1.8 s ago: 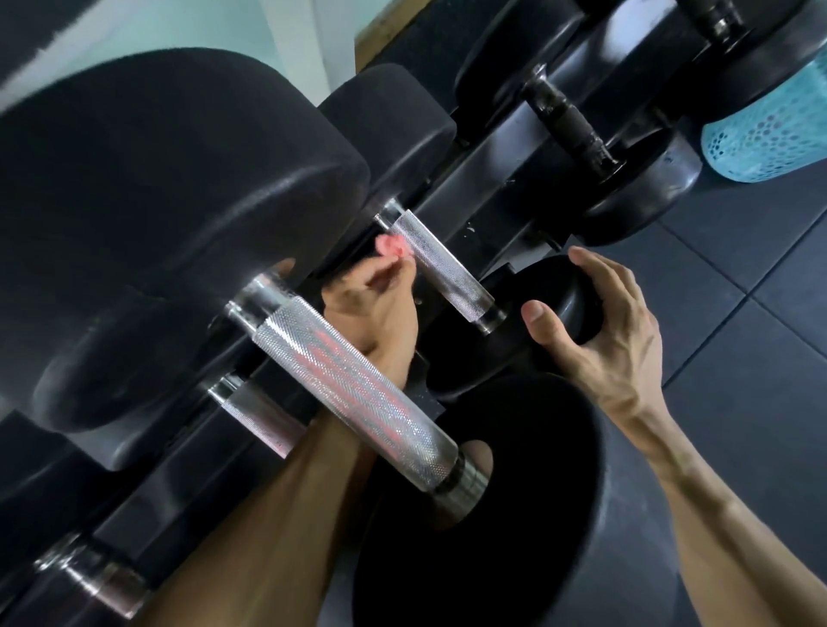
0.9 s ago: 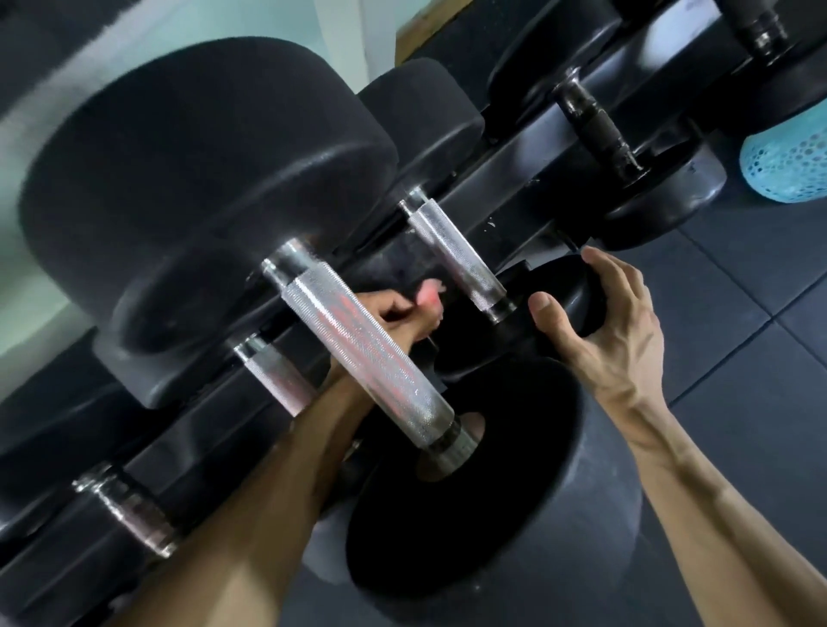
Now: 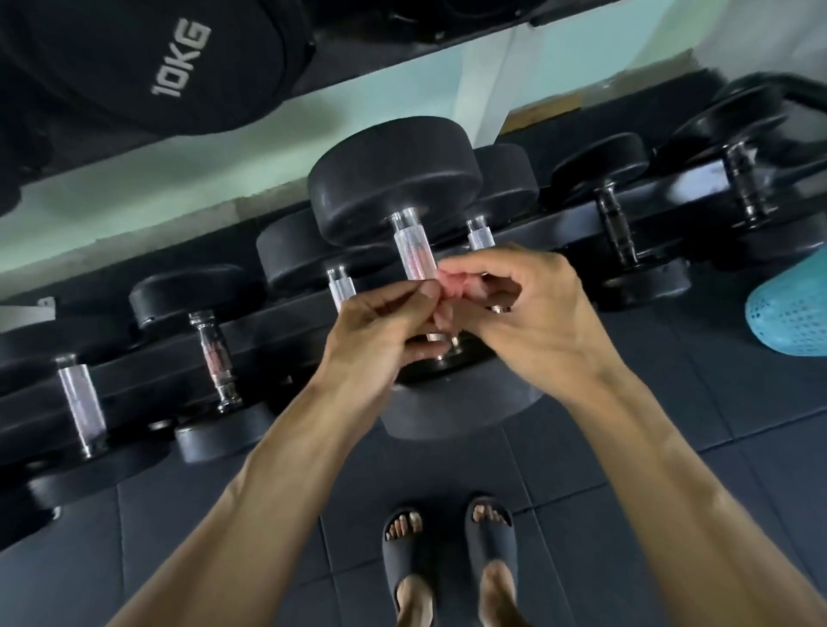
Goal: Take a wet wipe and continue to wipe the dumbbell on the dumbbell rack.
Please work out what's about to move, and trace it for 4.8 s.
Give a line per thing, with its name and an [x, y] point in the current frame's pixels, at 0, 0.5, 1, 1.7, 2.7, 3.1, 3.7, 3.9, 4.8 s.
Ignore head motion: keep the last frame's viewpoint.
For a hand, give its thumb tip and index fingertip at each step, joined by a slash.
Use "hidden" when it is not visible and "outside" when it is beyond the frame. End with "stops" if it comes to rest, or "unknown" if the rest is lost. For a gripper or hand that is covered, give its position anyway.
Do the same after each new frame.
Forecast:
pink-stained crumpled wet wipe: [447, 290] [476, 265] [427, 240] [431, 254] [459, 323] [452, 307] [419, 245] [416, 259] [450, 331]
left hand: [439, 282]/[460, 291] [426, 318]/[435, 343] [413, 336]/[429, 356] [429, 324]/[438, 349] [465, 339]/[428, 355] [464, 334]/[428, 361] [459, 339]/[430, 365] [460, 340]/[429, 367] [462, 336]/[435, 370]
right hand: [438, 312]/[433, 269] [476, 262]/[475, 251] [426, 235]/[425, 234] [433, 250]/[430, 246] [467, 326]/[452, 319] [452, 307]/[441, 295] [415, 262]/[405, 246] [420, 272]/[403, 261] [467, 339]/[437, 341]

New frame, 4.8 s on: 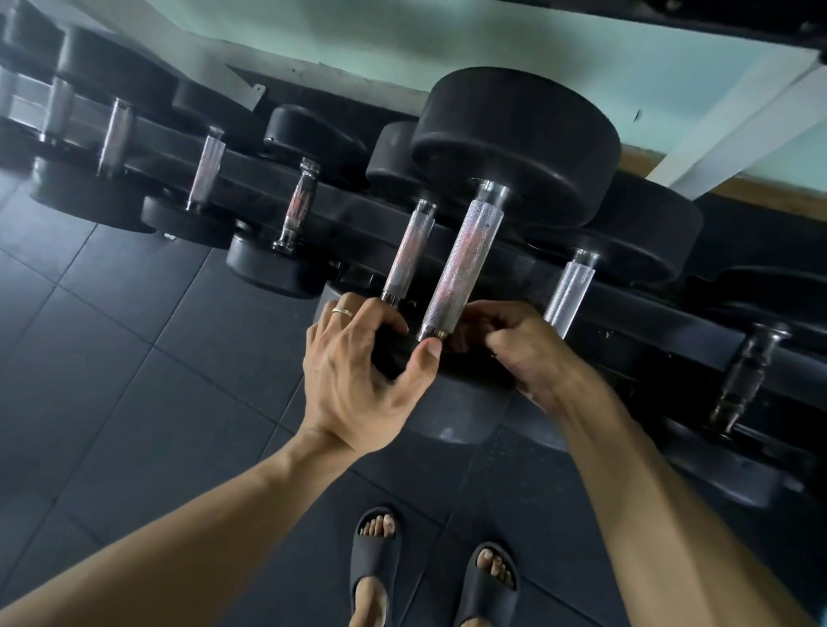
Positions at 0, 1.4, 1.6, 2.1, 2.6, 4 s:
pink-stained crumpled wet wipe: [459, 328] [428, 300] [442, 283] [486, 317] [406, 316] [459, 240]
left hand: [432, 333]/[400, 343] [432, 335]/[397, 343] [432, 335]/[398, 343] [432, 339]/[403, 340] [408, 307]/[404, 299] [470, 239]/[458, 230]
right hand: [468, 347]/[440, 326] [449, 305]/[431, 290] [464, 290]/[459, 273] [498, 322]/[481, 299] [416, 301]/[427, 298] [473, 343]/[479, 327]

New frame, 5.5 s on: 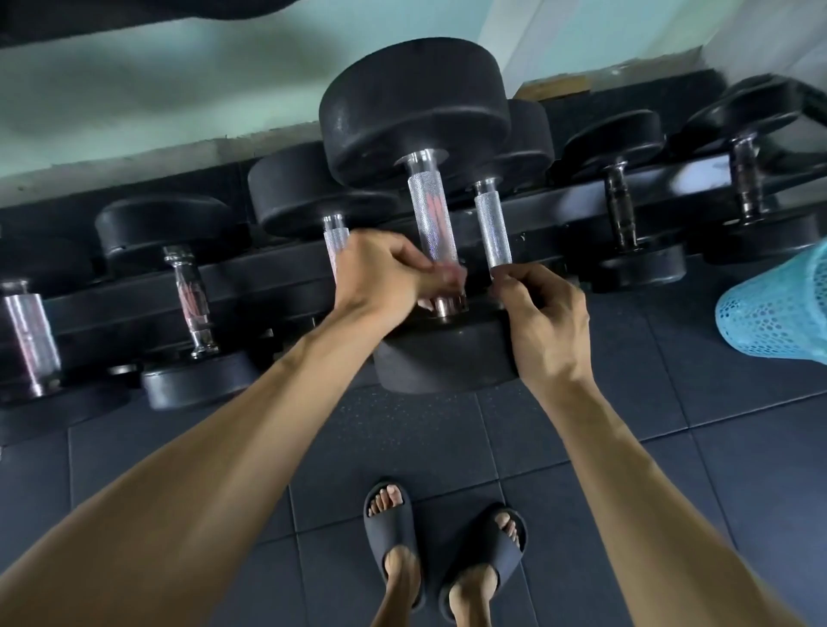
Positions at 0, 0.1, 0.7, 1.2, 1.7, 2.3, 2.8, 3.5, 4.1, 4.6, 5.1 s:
pink-stained crumpled wet wipe: [454, 277] [445, 232] [453, 273] [449, 233] [442, 183] [440, 225] [454, 229] [458, 263] [461, 252] [472, 288] [468, 303]
left hand: [463, 273]/[433, 273] [446, 235]/[424, 238] [460, 266]/[432, 269] [457, 223]/[424, 228] [433, 184]/[447, 186] [439, 224]/[437, 209] [442, 213]/[456, 216] [449, 256]/[462, 252] [475, 245]/[477, 245] [490, 278]/[490, 284] [461, 297]/[476, 296]
right hand: [501, 275]/[485, 279] [504, 275]/[484, 280] [505, 276]/[489, 280] [505, 278]/[488, 279] [513, 280]/[486, 282] [515, 280]/[487, 264] [516, 279]/[486, 265] [518, 277]/[487, 266] [546, 284]/[504, 271] [543, 291]/[508, 273] [537, 301]/[530, 276]

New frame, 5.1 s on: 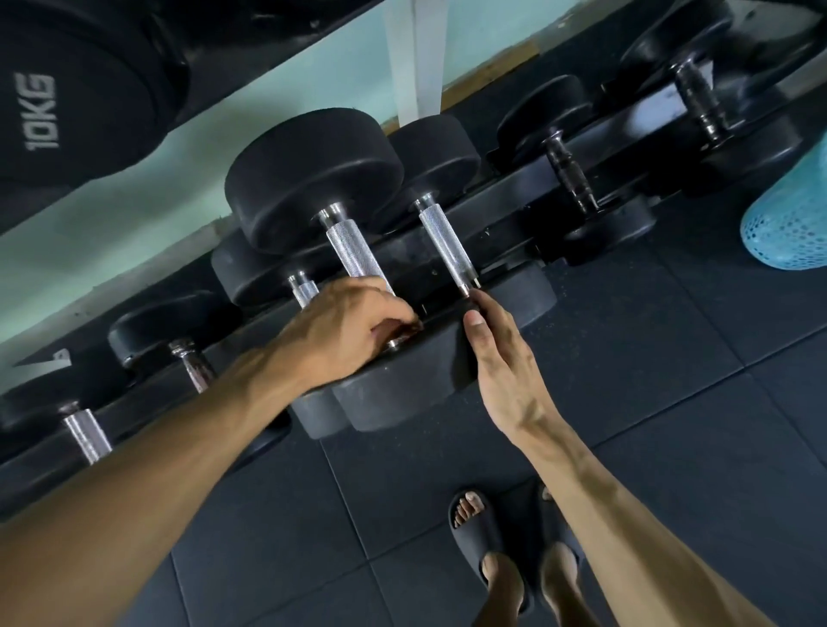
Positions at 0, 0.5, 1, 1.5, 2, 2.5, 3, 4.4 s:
pink-stained crumpled wet wipe: [411, 328] [294, 391] [200, 411] [276, 401] [295, 319] [304, 298] [305, 308] [320, 342]
left hand: [402, 325]/[417, 320] [281, 389]/[290, 385] [206, 404]/[183, 409] [274, 397]/[277, 382] [299, 322]/[296, 313] [305, 293]/[297, 291] [310, 308]/[303, 305] [324, 340]/[316, 333]
right hand: [469, 311]/[468, 284] [397, 381]/[416, 331] [197, 418]/[202, 383] [271, 396]/[267, 390] [293, 408]/[312, 381] [302, 404]/[329, 376] [295, 381]/[335, 354] [305, 380]/[343, 357]

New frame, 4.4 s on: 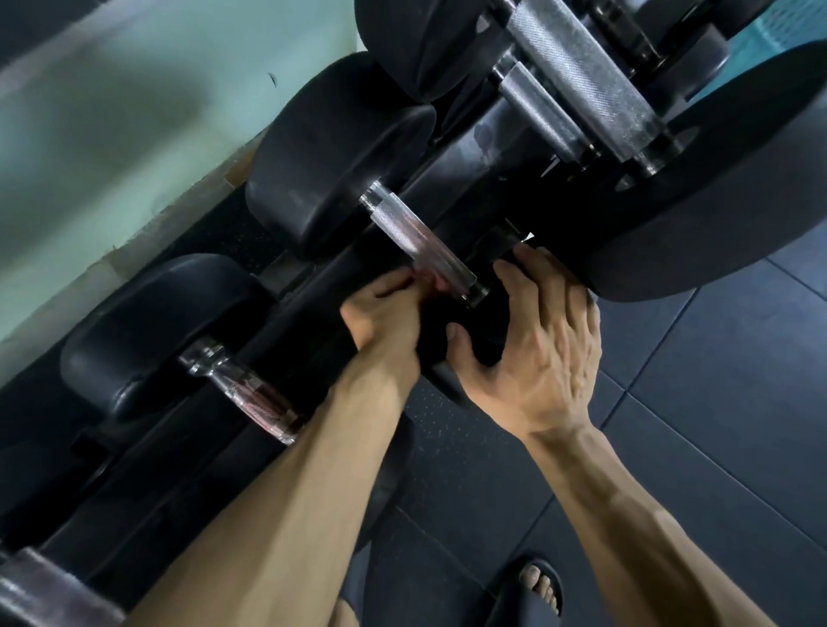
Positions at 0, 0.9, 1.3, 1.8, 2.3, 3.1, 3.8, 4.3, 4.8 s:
pink-stained crumpled wet wipe: [428, 279] [413, 268] [396, 253] [385, 245] [394, 256] [429, 263] [443, 286] [400, 204] [441, 240]
left hand: [432, 276]/[421, 266] [410, 285]/[411, 257] [399, 273]/[398, 238] [376, 259]/[393, 228] [385, 248]/[389, 226] [412, 285]/[424, 256] [416, 301]/[443, 267] [384, 241]/[394, 218] [390, 246]/[424, 245]
right hand: [458, 319]/[508, 262] [466, 344]/[535, 278] stops

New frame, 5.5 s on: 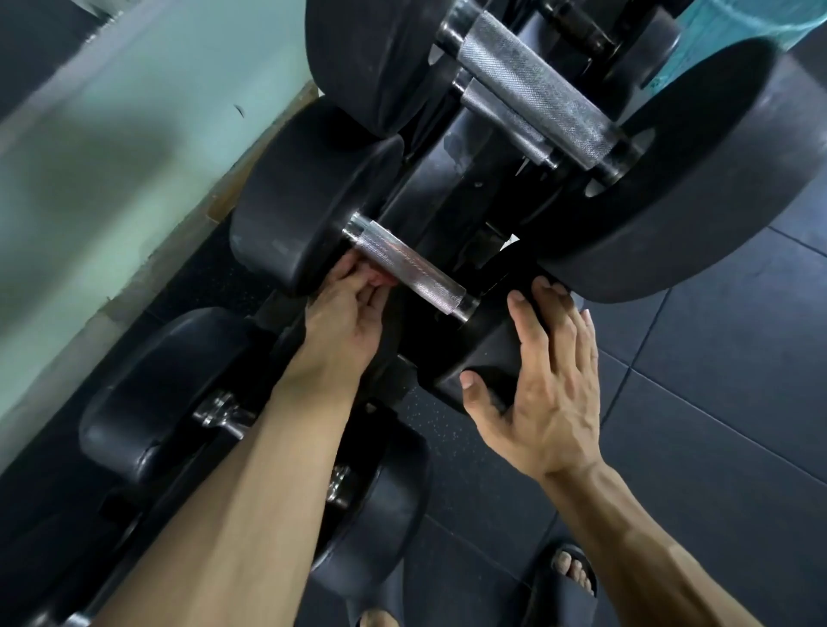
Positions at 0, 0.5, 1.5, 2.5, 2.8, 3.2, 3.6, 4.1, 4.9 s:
pink-stained crumpled wet wipe: [379, 274] [385, 302] [379, 217] [393, 266] [407, 279] [429, 291] [440, 306] [432, 282] outside
left hand: [375, 271]/[370, 248] [372, 302]/[384, 278] [307, 256]/[288, 184] [303, 260]/[288, 185] [302, 258]/[284, 183] [303, 260]/[286, 185] [323, 266]/[285, 187] [366, 312]/[328, 241] [580, 137]/[513, 106]
right hand: [470, 364]/[519, 289] [386, 307]/[377, 289] [383, 221]/[374, 223] [393, 255]/[388, 267] [403, 262]/[410, 280] [420, 280]/[440, 279] [426, 300]/[443, 283] [429, 271]/[440, 279] outside

